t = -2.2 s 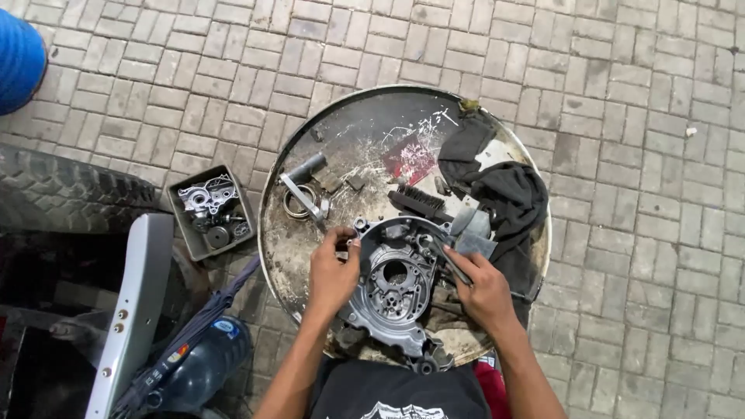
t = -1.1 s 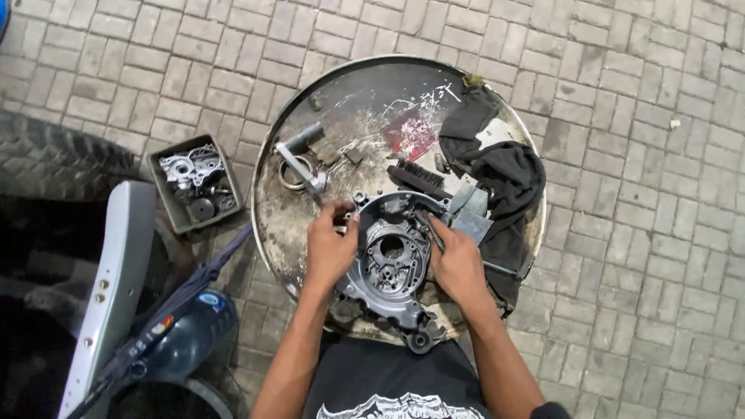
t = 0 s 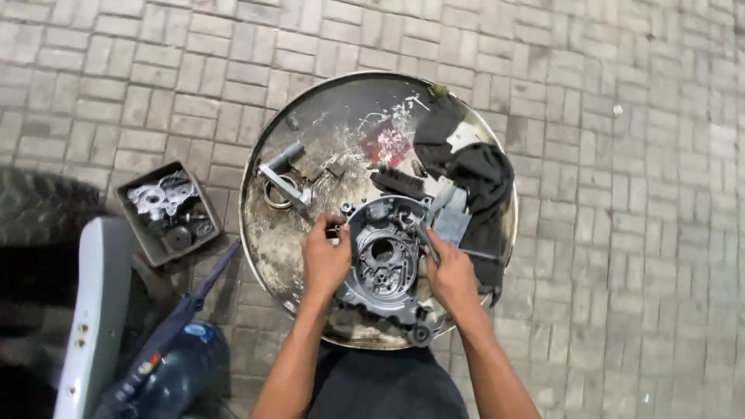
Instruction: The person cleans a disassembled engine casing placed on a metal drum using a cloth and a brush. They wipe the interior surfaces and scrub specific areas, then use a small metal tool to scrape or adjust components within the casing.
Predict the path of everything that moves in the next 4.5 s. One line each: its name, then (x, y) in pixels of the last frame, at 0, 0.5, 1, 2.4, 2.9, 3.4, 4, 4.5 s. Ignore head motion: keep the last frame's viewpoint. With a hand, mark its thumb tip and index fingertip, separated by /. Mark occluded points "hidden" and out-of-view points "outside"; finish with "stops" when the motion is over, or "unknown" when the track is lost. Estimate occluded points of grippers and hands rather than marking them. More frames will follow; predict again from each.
grey sandpaper sheet: (428, 244) (423, 236) (456, 250) (460, 252) (427, 236) (426, 250) (421, 244) (424, 250)
right hand: (431, 252)/(427, 229) (425, 249)/(416, 222) (449, 264)/(446, 241) (445, 254)/(440, 235) (420, 232)/(426, 226) stops

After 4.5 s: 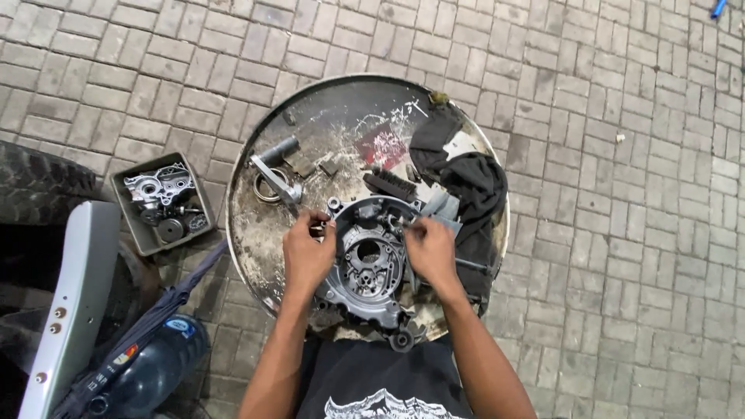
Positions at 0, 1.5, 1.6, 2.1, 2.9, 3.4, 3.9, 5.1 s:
grey sandpaper sheet: (410, 254) (412, 251) (411, 237) (412, 239) (407, 231) (423, 253) (409, 233) (393, 250)
left hand: (336, 229)/(331, 226) (367, 260)/(367, 260) (367, 266)/(367, 264) (364, 240)/(361, 232) (343, 221)/(340, 198) (342, 221)/(342, 198) (339, 222)/(342, 199) (330, 232)/(328, 208)
right hand: (409, 228)/(409, 231) (411, 228)/(412, 230) (407, 220)/(409, 220) (410, 233)/(412, 236) (406, 228)/(408, 237) (422, 245)/(420, 251) (405, 230)/(407, 234) (395, 262)/(392, 256)

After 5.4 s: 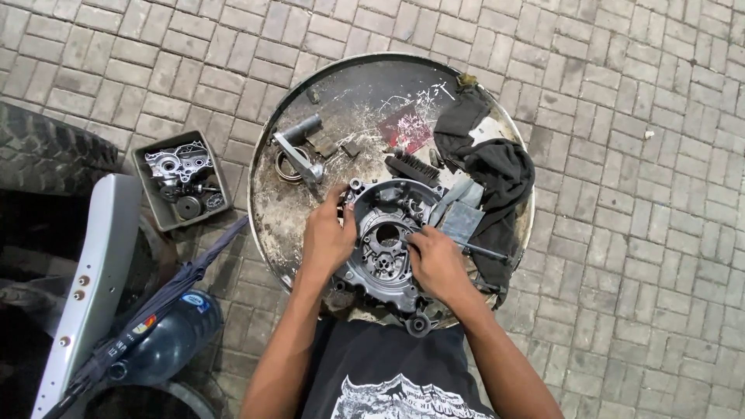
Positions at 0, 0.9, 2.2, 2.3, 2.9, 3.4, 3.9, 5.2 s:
grey sandpaper sheet: (406, 236) (397, 239) (398, 229) (393, 234) (396, 233) (403, 236) (425, 223) (396, 246)
right hand: (409, 248)/(407, 246) (408, 248)/(411, 254) (402, 238)/(405, 248) (399, 241)/(403, 249) (399, 243)/(404, 254) (411, 246)/(409, 257) (427, 235)/(425, 237) (404, 250)/(405, 247)

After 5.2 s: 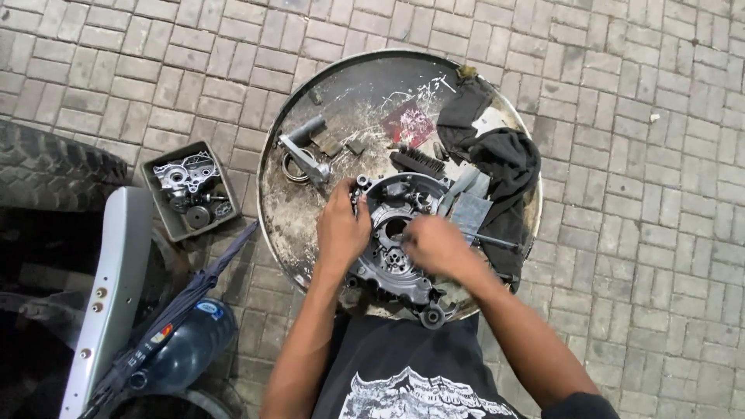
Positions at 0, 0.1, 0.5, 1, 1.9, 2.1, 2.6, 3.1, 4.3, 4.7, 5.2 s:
grey sandpaper sheet: (403, 240) (401, 241) (393, 236) (393, 236) (387, 233) (390, 235) (392, 234) (385, 229) (403, 228) (386, 230) (387, 226)
right hand: (411, 243)/(412, 240) (407, 246)/(408, 242) (393, 245)/(395, 244) (395, 246)/(400, 246) (388, 241)/(393, 243) (392, 245)/(396, 247) (392, 248)/(396, 248) (387, 242)/(392, 242) (399, 237)/(399, 234) (388, 241)/(390, 237) (394, 239)/(393, 238)

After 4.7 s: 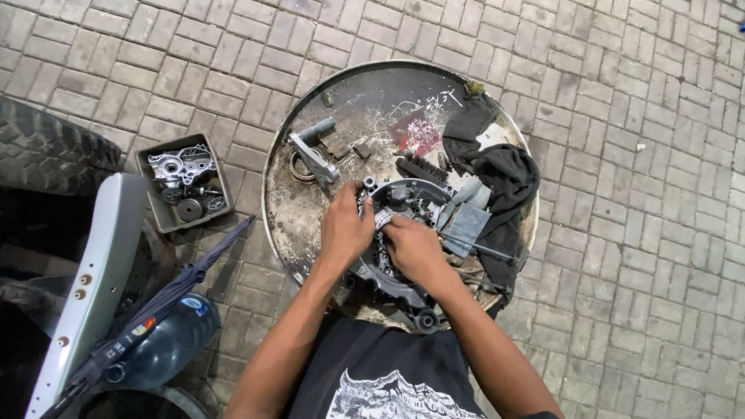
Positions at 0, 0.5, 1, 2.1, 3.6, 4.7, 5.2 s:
grey sandpaper sheet: (388, 234) (389, 230) (438, 259) (423, 302) (429, 307) (429, 320) (484, 328)
left hand: (371, 205)/(365, 190) (370, 205)/(365, 190) (387, 231)/(387, 214) (420, 287)/(423, 278) (426, 286)/(430, 281) (433, 262)/(433, 263) (377, 140)/(386, 149)
right hand: (390, 245)/(391, 241) (394, 244)/(394, 243) (444, 242)/(443, 231) (433, 297)/(418, 290) (429, 289)/(433, 293) (431, 309)/(434, 310) (492, 329)/(491, 326)

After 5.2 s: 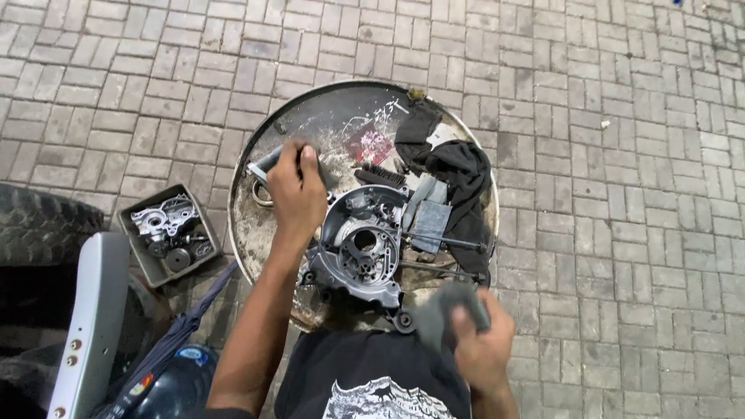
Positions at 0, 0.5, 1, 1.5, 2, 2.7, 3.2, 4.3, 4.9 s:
grey sandpaper sheet: (448, 312) (440, 281) (425, 281) (407, 286) (400, 292) (425, 298) (421, 289) (411, 288) (412, 291)
torn strip of grey sandpaper: hidden hidden hidden hidden hidden (325, 182) (305, 162) stops
left hand: (311, 151)/(323, 159) (362, 195)/(360, 167) (304, 171)/(312, 156) (392, 253)/(402, 241) (397, 263)/(393, 276) (335, 176)/(338, 178) (415, 295)/(415, 292) (393, 289)/(389, 279) (371, 294)/(369, 277)
right hand: (455, 310)/(455, 309) (446, 286)/(450, 262) (430, 289)/(439, 270) (410, 294)/(423, 277) (394, 290)/(406, 289) (426, 292)/(429, 284) (420, 285)/(425, 271) (413, 293)/(410, 281) (411, 298)/(412, 278)

